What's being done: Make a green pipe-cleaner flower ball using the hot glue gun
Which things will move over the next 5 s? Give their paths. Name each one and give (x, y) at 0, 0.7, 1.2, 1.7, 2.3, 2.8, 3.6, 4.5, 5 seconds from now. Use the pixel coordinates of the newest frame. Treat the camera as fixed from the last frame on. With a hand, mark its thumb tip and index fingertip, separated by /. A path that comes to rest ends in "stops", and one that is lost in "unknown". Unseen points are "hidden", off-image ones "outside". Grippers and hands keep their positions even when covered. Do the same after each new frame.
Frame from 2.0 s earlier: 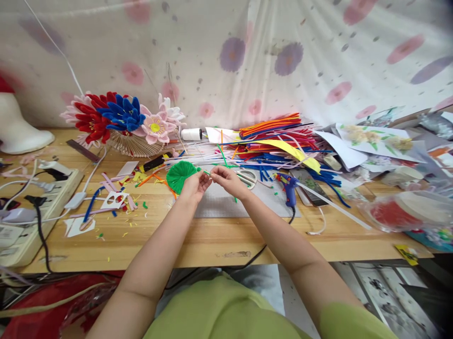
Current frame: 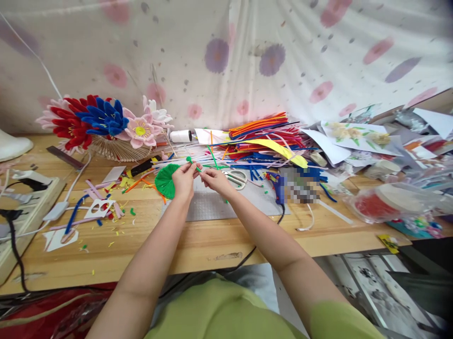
short green pipe-cleaner stem with ball tip: (194, 166) (191, 173) (196, 179) (199, 178) (208, 182) (206, 183) (206, 191) (210, 183) (208, 185)
thin white wire: hidden hidden hidden hidden hidden hidden (205, 228) (207, 211) (202, 219)
left hand: (197, 163)/(197, 163) (190, 167)/(189, 167) (195, 175)/(196, 175) (200, 174)/(200, 174) (211, 179)/(210, 179) (210, 180)/(208, 180) (210, 187)/(210, 185) stops
right hand: (199, 173)/(203, 181) (270, 204)/(267, 208) (308, 192)/(316, 179) (312, 185)/(316, 175) (315, 185)/(308, 174) (306, 199)/(306, 200) (208, 182)/(206, 177) (207, 178)/(210, 171) (206, 178)/(209, 171)

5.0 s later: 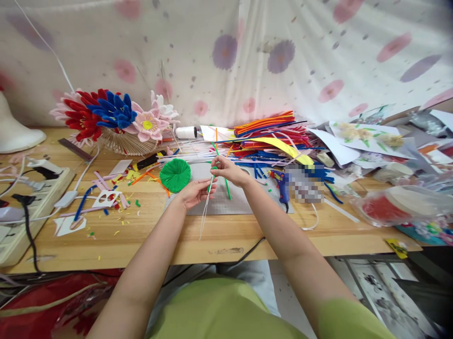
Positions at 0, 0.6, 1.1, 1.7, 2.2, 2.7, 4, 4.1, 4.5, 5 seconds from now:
thin white wire: (205, 213) (207, 202) (206, 206) (198, 204) (198, 199) (198, 201) (196, 198) stops
blue hot glue gun: (282, 186) (282, 186) (282, 186) (282, 186) (282, 180) (243, 169) (228, 167) (227, 167) (227, 168) (224, 170)
left hand: (213, 181)/(217, 180) (214, 179)/(217, 180) (215, 180)/(216, 180) (205, 180)/(208, 178) (206, 181)/(208, 177) (207, 182)/(208, 181) (203, 183)/(203, 183) stops
right hand: (210, 172)/(213, 166) (208, 171)/(211, 165) (215, 171)/(217, 167) (234, 178)/(232, 175) (273, 184)/(282, 185) (234, 173)/(239, 182) (220, 170)/(223, 171) (220, 170)/(223, 171) (220, 172)/(222, 169) (219, 175)/(221, 173)

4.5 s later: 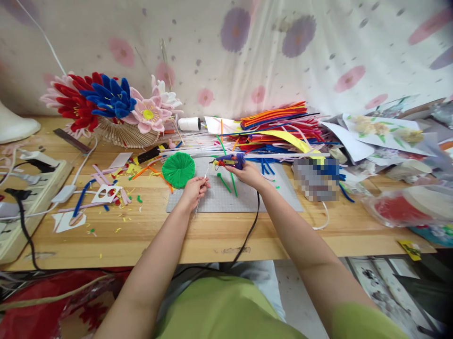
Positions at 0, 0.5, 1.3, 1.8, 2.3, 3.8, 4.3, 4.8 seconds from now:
blue hot glue gun: (233, 163) (230, 165) (228, 168) (228, 168) hidden (229, 169) (280, 158) (291, 173)

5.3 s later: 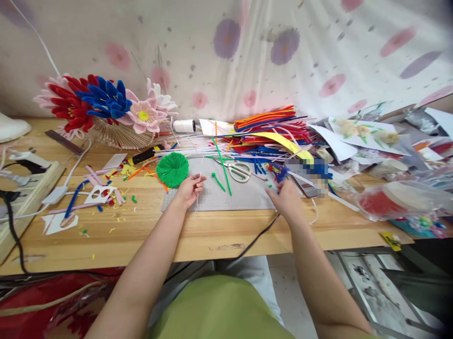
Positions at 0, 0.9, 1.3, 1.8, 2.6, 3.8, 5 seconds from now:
short green pipe-cleaner stem with ball tip: (217, 182) (213, 167) (213, 167) (213, 168) (214, 170) (212, 169) (210, 168)
right hand: (265, 188)/(274, 185) (214, 165)/(216, 161) (213, 165)/(218, 161) (213, 167)/(217, 162) (217, 164)/(216, 159) (217, 164)/(212, 160) (214, 163)/(212, 161)

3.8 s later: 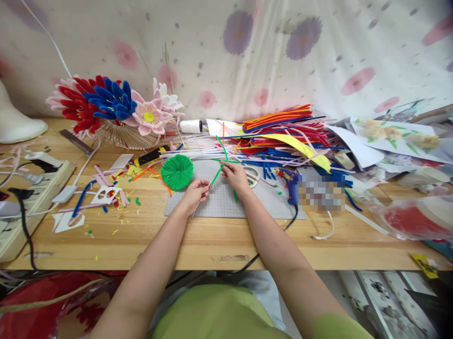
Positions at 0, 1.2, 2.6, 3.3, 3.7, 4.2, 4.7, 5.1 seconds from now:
right hand: (223, 167)/(218, 163) (220, 166)/(218, 164) (220, 165)/(220, 162) (218, 166)/(226, 163) stops

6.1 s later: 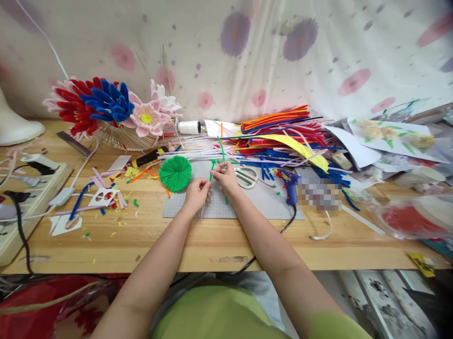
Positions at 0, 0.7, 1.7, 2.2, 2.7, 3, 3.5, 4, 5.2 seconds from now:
short green pipe-cleaner stem with ball tip: (212, 170) (209, 167) (198, 175) (177, 169) (200, 160) (210, 165) (203, 163) (210, 165) (216, 175)
thin white wire: (205, 202) (206, 200) (205, 196) (173, 201) hidden hidden hidden hidden hidden
long green pipe cleaner: (224, 160) (224, 160) (224, 160) (226, 169) (226, 173) (233, 159) (220, 163) (223, 181) (214, 171)
left hand: (212, 182)/(209, 186) (213, 178)/(210, 184) (204, 167)/(201, 170) (185, 162)/(181, 163) (204, 168)/(197, 169) (211, 169)/(204, 172) (206, 165)/(201, 165) (210, 169)/(209, 176) (211, 178)/(215, 182)
right hand: (209, 170)/(221, 166) (207, 173)/(209, 176) (202, 182)/(207, 187) (225, 173)/(227, 174) (225, 173)/(225, 174) (230, 166)/(231, 162) (234, 174)/(230, 180) (217, 181)/(213, 165) (213, 164)/(214, 165)

